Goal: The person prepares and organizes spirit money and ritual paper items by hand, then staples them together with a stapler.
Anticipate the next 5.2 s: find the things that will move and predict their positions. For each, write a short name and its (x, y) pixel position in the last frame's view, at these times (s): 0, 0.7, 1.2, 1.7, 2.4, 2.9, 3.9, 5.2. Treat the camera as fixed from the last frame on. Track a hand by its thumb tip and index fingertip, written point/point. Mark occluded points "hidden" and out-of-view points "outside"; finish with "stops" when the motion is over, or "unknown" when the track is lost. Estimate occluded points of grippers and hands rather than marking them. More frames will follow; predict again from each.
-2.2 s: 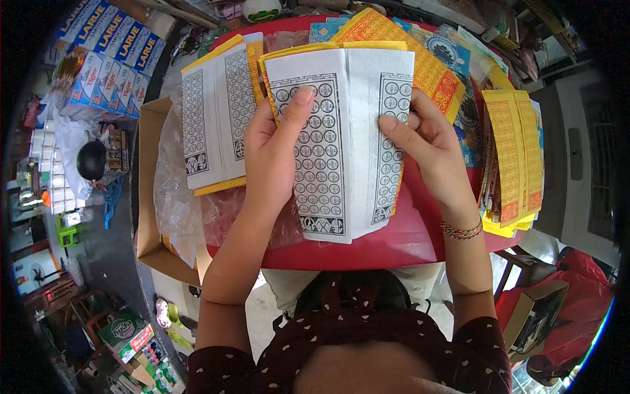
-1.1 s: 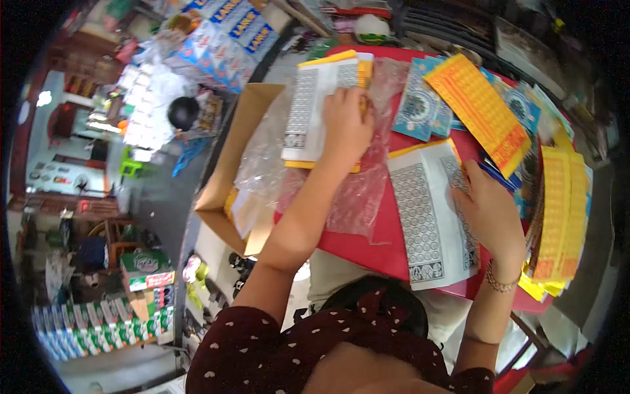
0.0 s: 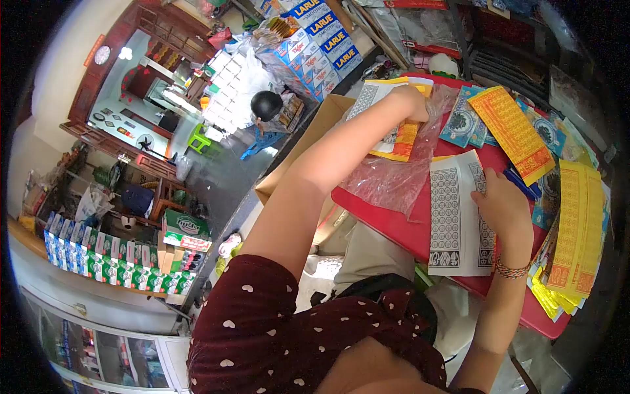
thick folded bundle of foil joss paper: hidden hidden hidden hidden hidden (421, 78) (412, 33) (443, 118)
left hand: (419, 117)/(411, 110) (425, 107)/(415, 107) (421, 108)/(411, 106) (424, 111)/(411, 106) (415, 104)/(412, 105) (411, 96)/(403, 99) (415, 122)/(401, 89) (444, 122)/(471, 135)
right hand: (478, 194)/(490, 182) (479, 193)/(491, 180) (481, 189)/(492, 180) (480, 193)/(492, 182) (488, 157)/(491, 144) (426, 83)/(432, 81) outside (441, 149)/(466, 118)

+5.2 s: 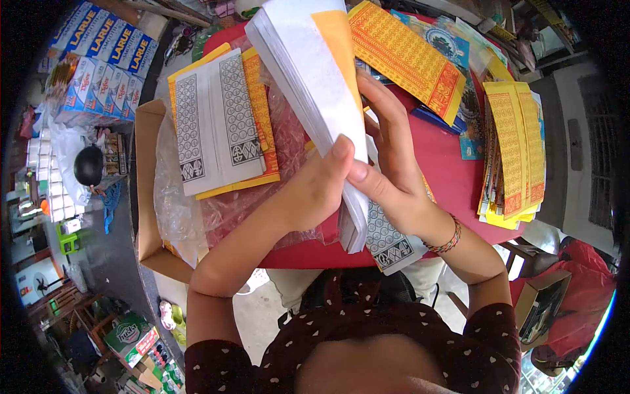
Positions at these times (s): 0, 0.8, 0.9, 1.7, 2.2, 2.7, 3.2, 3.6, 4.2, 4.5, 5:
left hand: (340, 129)/(366, 102) (339, 112)/(334, 89) (337, 109)/(334, 91) (334, 108)/(333, 87) (333, 105)/(342, 90) (330, 101)/(339, 89) (330, 103)/(342, 87) (331, 104)/(328, 82) (336, 103)/(338, 83) (332, 105)/(325, 84) (331, 101)/(327, 82)
right hand: (347, 174)/(361, 85) (347, 154)/(366, 77) (353, 150)/(362, 89) (366, 134)/(368, 79) (369, 126)/(380, 76) (386, 100)/(415, 78) (353, 156)/(389, 56) (363, 139)/(392, 56) (344, 156)/(400, 54) (366, 129)/(405, 54) (384, 123)/(430, 71)

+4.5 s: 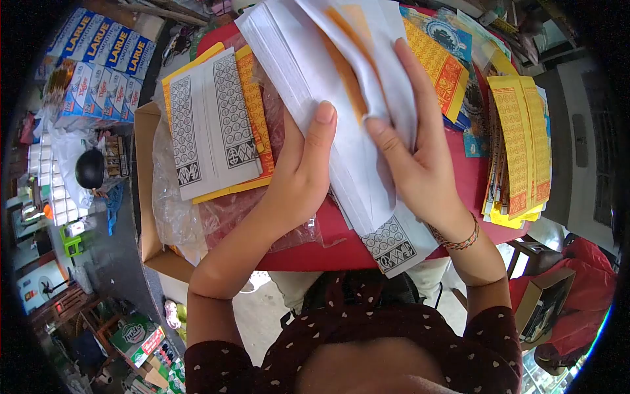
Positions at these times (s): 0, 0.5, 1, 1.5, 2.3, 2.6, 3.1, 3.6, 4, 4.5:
thick folded bundle of foil joss paper: (323, 106) (322, 109) (321, 105) (325, 107) (332, 110) (326, 115) (324, 118) (322, 117) (328, 118) (332, 137)
orange and gold foil joss sheets: hidden hidden hidden hidden hidden hidden hidden hidden (420, 100) (439, 150)
left hand: (326, 105)/(320, 82) (324, 101)/(322, 80) (320, 100)/(318, 78) (325, 102)/(325, 80) (330, 106)/(322, 81) (356, 123)/(336, 92) (341, 112)/(329, 90) (338, 108)/(326, 90) (296, 93)/(321, 75) (324, 106)/(350, 93)
right hand: (364, 129)/(403, 49) (382, 124)/(431, 66) (391, 100)/(402, 102) (383, 107)/(410, 107) (381, 108)/(415, 108) (375, 119)/(408, 117) (360, 140)/(378, 115) (380, 127)/(384, 105) (471, 75)/(469, 52) (511, 186)/(496, 85)

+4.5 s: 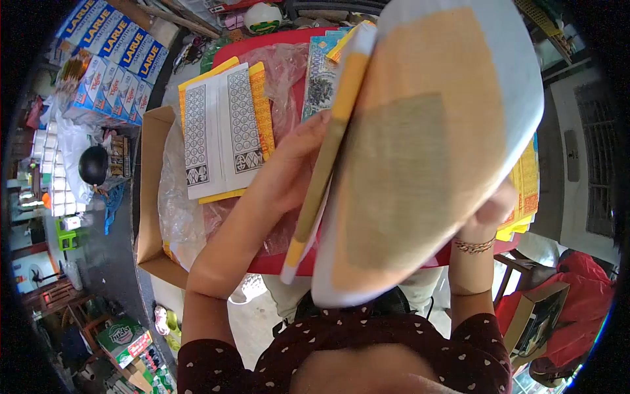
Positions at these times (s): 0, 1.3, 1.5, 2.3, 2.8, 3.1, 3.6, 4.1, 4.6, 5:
thick folded bundle of foil joss paper: (333, 148) (323, 141) (331, 153) (374, 139) (355, 132) (346, 133) (349, 134) (346, 136) (350, 138) (351, 138)
orange and gold foil joss sheets: (423, 158) (405, 161) stops
left hand: (327, 120)/(350, 111) (293, 97)/(284, 108) (244, 89)/(297, 86) (394, 195)/(363, 91) (346, 145)/(335, 105) (359, 149)/(323, 130) (345, 138)/(322, 109) (329, 115)/(304, 99) (343, 134)/(323, 120) (344, 133)/(324, 119)
right hand: (486, 184)/(473, 100) (400, 107)/(343, 103) (424, 108)/(353, 101) (413, 134)/(358, 120) (381, 142)/(342, 139) (351, 214)/(339, 133) (352, 189)/(344, 126) (351, 188)/(341, 129) (346, 195)/(343, 125) (352, 186)/(342, 129)

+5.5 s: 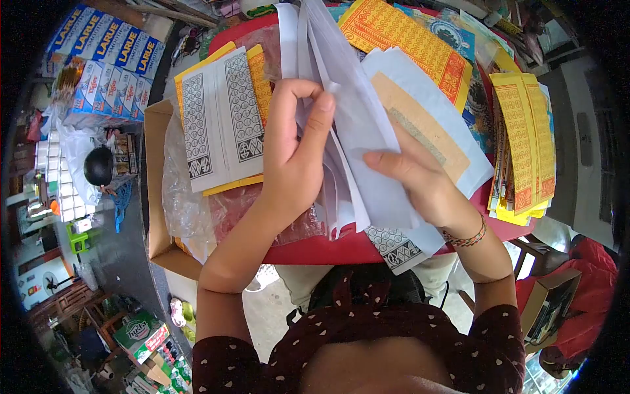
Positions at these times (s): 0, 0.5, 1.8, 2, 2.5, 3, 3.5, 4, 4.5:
thick folded bundle of foil joss paper: (362, 118) (394, 102) (493, 50) (463, 52) (545, 55) (326, 32) (244, 107) stops
white silver foil joss sheets: hidden (329, 128) (380, 94) (340, 113) (331, 107) (380, 179) (356, 139) (389, 131) (361, 118)
left hand: (333, 100)/(324, 100) (264, 63)/(299, 51) (309, 87)/(303, 61) (308, 86)/(285, 56) (288, 79)/(260, 54) (344, 105)/(341, 82) (341, 112)/(325, 63) (299, 130)/(329, 45) (316, 87)/(304, 71)
right hand: (367, 164)/(355, 109) (415, 142)/(397, 114) (541, 97)/(506, 62) (521, 104)/(483, 72) (599, 117)/(577, 68) outside (304, 38)/(267, 31) (447, 77)/(364, 76) (455, 68)/(379, 61)

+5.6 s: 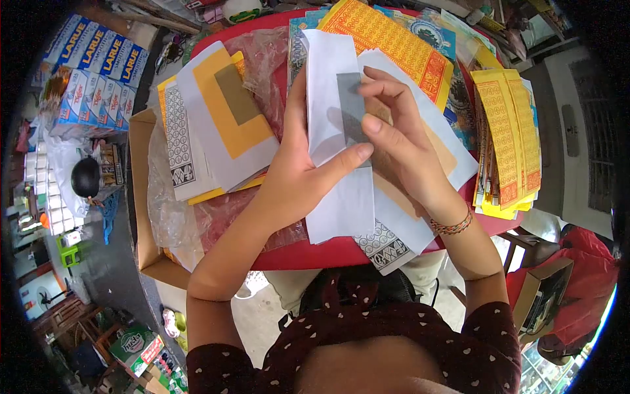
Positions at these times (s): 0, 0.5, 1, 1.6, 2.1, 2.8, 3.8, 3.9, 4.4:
white silver foil joss sheets: (338, 138) (356, 146) (350, 145) (374, 85) (361, 65) (359, 126) (359, 135) (360, 134) (378, 138)
left hand: (367, 152)/(313, 67) (375, 179)/(345, 74) (356, 133)/(324, 74) (287, 138)/(279, 95) (284, 139)/(267, 91) (297, 86)/(293, 78) (292, 91)/(290, 82) (290, 90)/(290, 80) (273, 86)/(285, 88)
right hand: (372, 116)/(363, 87) (364, 129)/(342, 117) (392, 99)/(372, 99) (499, 94)/(488, 76) (476, 104)/(480, 79) (427, 86)/(418, 75) (436, 89)/(419, 79) (439, 89)/(422, 78) (464, 86)/(449, 89)

